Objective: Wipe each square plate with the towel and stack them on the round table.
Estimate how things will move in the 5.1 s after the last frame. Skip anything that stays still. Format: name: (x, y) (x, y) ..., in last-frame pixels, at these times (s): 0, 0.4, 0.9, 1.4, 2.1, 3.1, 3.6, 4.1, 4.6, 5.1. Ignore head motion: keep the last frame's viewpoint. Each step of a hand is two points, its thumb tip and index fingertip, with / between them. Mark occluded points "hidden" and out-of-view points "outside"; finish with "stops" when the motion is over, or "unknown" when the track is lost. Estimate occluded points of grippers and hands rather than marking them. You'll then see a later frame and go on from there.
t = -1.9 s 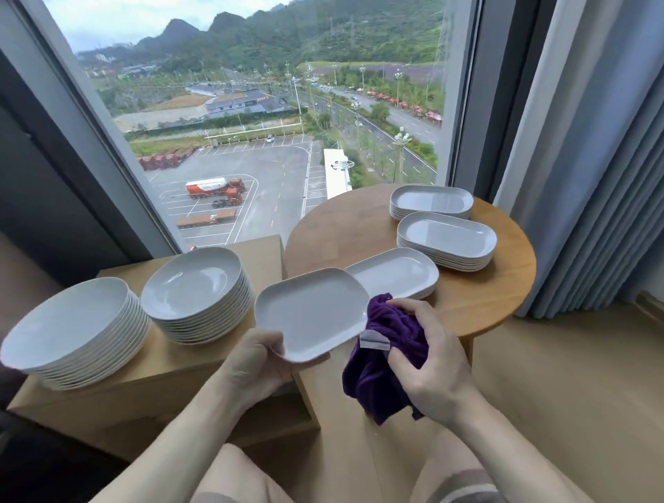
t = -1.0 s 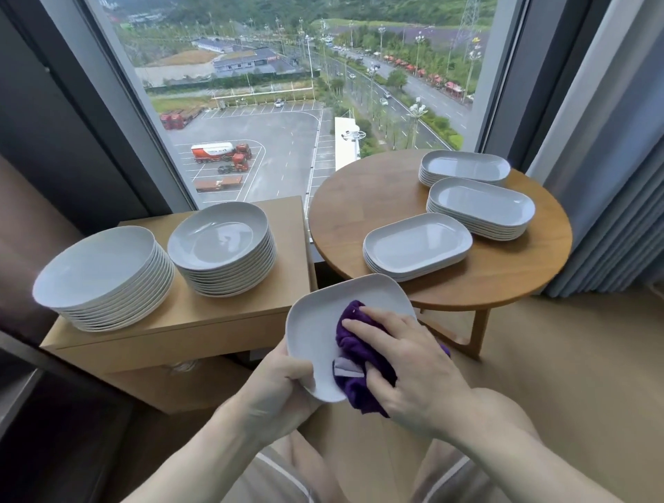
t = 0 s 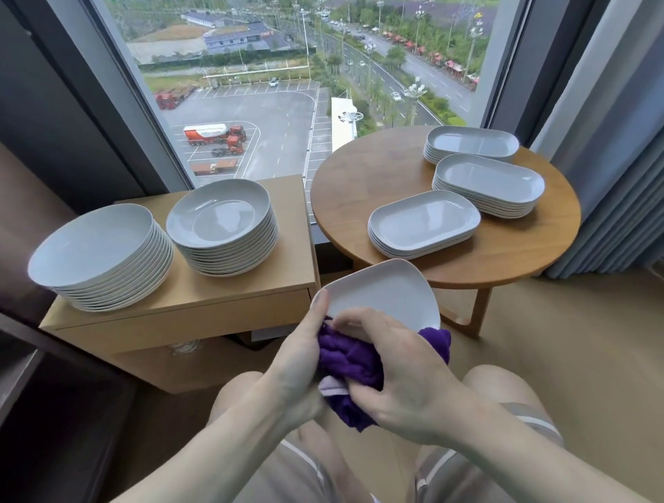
purple towel: (353, 365) (383, 349) (414, 328) (375, 355) (381, 355) (445, 321) (501, 295) (515, 283) (514, 277) (511, 271)
white rounded rectangular plate: (376, 316) (343, 302) (372, 323) (398, 327) (357, 319) (398, 291) (417, 221) (425, 216) stops
left hand: (334, 289)/(373, 314) (298, 281)/(320, 274) (336, 293)/(374, 297) (342, 298)/(382, 316) (306, 285)/(349, 294) (358, 248)/(387, 249) (377, 198)/(394, 208) (384, 198)/(383, 213) (416, 182)/(422, 185) (439, 174)/(435, 190)
right hand: (346, 378)/(330, 322) (372, 351)/(367, 317) (404, 305)/(404, 274) (356, 352)/(349, 311) (366, 337)/(372, 320) (435, 278)/(447, 262) (512, 247)/(520, 241) (536, 234)/(542, 230) (528, 235)/(534, 228) (526, 235)/(536, 224)

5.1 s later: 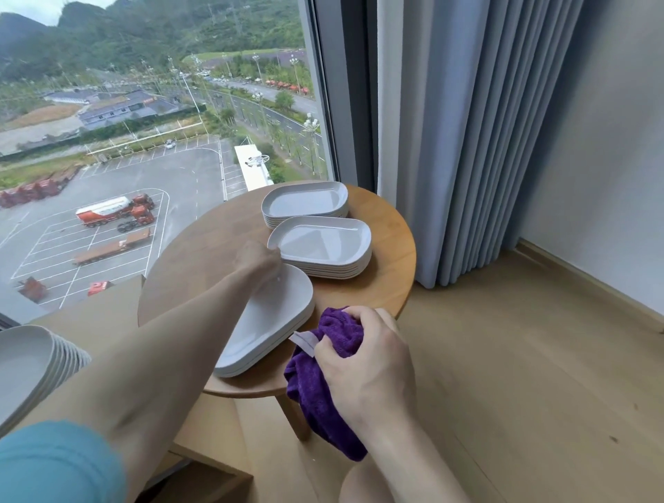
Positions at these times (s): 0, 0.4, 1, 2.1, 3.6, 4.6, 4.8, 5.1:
purple towel: (320, 382) (313, 383) (279, 411) outside outside outside outside outside
white rounded rectangular plate: (320, 241) (317, 232) (219, 334) outside outside outside outside outside
left hand: (273, 247)/(272, 267) (270, 230)/(275, 238) (198, 399)/(207, 334) outside outside outside outside outside
right hand: (325, 332)/(337, 312) (320, 331)/(333, 310) (278, 363)/(283, 342) outside outside outside outside outside/(177, 481)

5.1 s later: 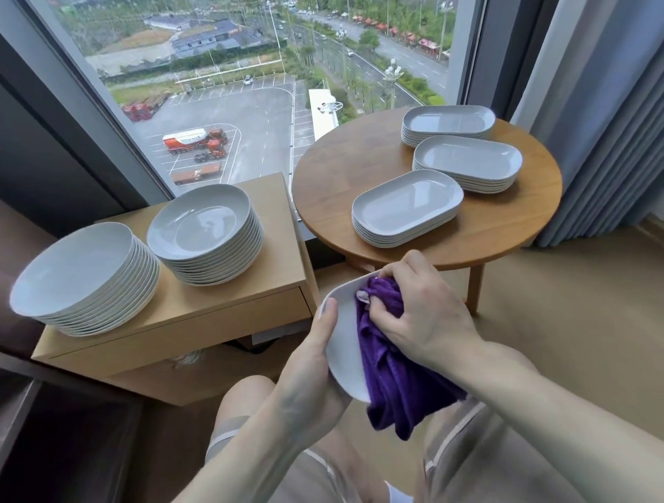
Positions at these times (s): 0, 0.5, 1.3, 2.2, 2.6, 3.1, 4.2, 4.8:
purple towel: (396, 363) (437, 302) (490, 264) (476, 246) (478, 243) (482, 244) (416, 270) (342, 342)
white rounded rectangular plate: (363, 334) (390, 258) (410, 195) (410, 201) stops
white rounded rectangular plate: (468, 158) (468, 158) (468, 158) (468, 158) (468, 158) (471, 146) (351, 229) (327, 295)
left hand: (336, 304)/(364, 300) (336, 228)/(368, 228) (357, 173)/(360, 192) (430, 147)/(419, 157) (416, 165)/(417, 164) (419, 146)/(424, 140) (338, 286)/(346, 239) (314, 366)/(327, 290)
right hand: (370, 296)/(380, 286) (437, 242)/(447, 245) (498, 201)/(500, 206) (479, 206)/(481, 210) (483, 204)/(487, 207) (492, 202)/(493, 204) (415, 215)/(411, 210) (335, 354)/(326, 280)

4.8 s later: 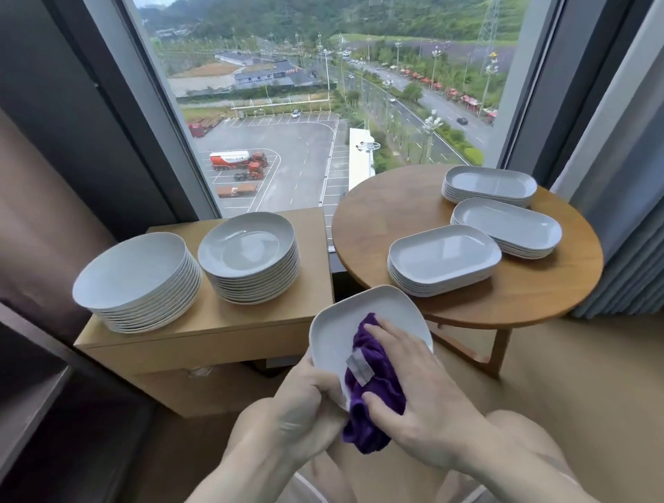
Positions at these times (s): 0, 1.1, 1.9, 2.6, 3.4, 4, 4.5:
purple towel: (373, 386) (377, 404) (435, 394) (362, 445) (409, 393) (365, 433) (433, 397)
white rounded rectangular plate: (365, 337) (391, 344) (381, 371) (399, 357) (367, 358) (407, 362) (385, 375)
left hand: (345, 406)/(363, 332) (358, 371)/(368, 351) (348, 338)/(382, 342) (341, 328)/(388, 366) (326, 318)/(359, 321) (356, 331)/(390, 370) (357, 336)/(379, 333)
right hand: (367, 397)/(364, 321) (369, 409)/(346, 369) (421, 337)/(419, 318) (355, 412)/(344, 387) (400, 362)/(401, 344) (355, 410)/(349, 377) (415, 345)/(420, 327)

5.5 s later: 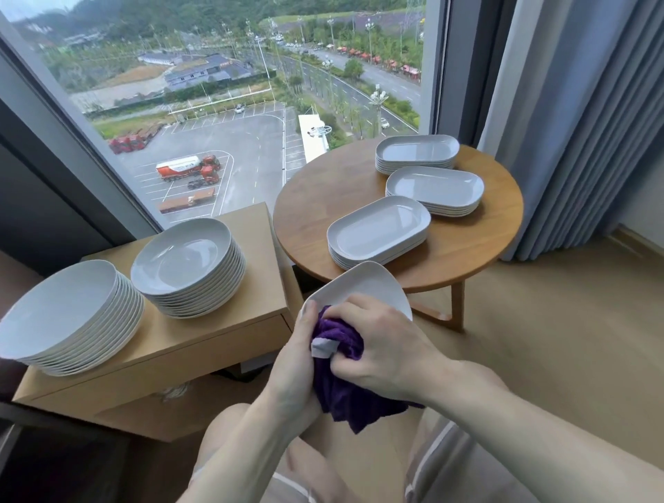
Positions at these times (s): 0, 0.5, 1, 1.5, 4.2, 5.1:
purple towel: (345, 379) (419, 323) (410, 314) (453, 270) (478, 251) (393, 289)
white rounded rectangular plate: (358, 303) (363, 285) (396, 234) (378, 218) (376, 225) (376, 225)
white rounded rectangular plate: (435, 187) (435, 187) (435, 187) (435, 187) (429, 178) (314, 260)
left hand: (317, 300)/(349, 311) (322, 258)/(348, 255) (372, 206)/(398, 236) (339, 195)/(347, 204) (389, 177)/(397, 166) (307, 316)/(321, 265)
right hand: (332, 350)/(323, 328) (403, 272)/(410, 267) (393, 268)/(393, 263) (456, 222)/(457, 216) (478, 215)/(483, 214) (412, 243)/(381, 222)

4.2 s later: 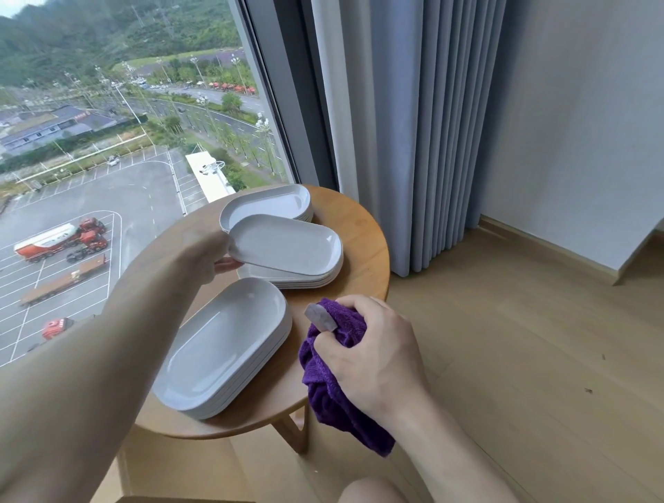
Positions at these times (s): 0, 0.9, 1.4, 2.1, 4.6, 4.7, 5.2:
purple towel: (330, 375) outside outside outside outside outside outside
white rounded rectangular plate: (284, 245) outside outside outside outside outside outside
left hand: (233, 259)/(239, 244) outside outside outside outside outside outside
right hand: (318, 325)/(327, 315) outside outside outside outside outside outside

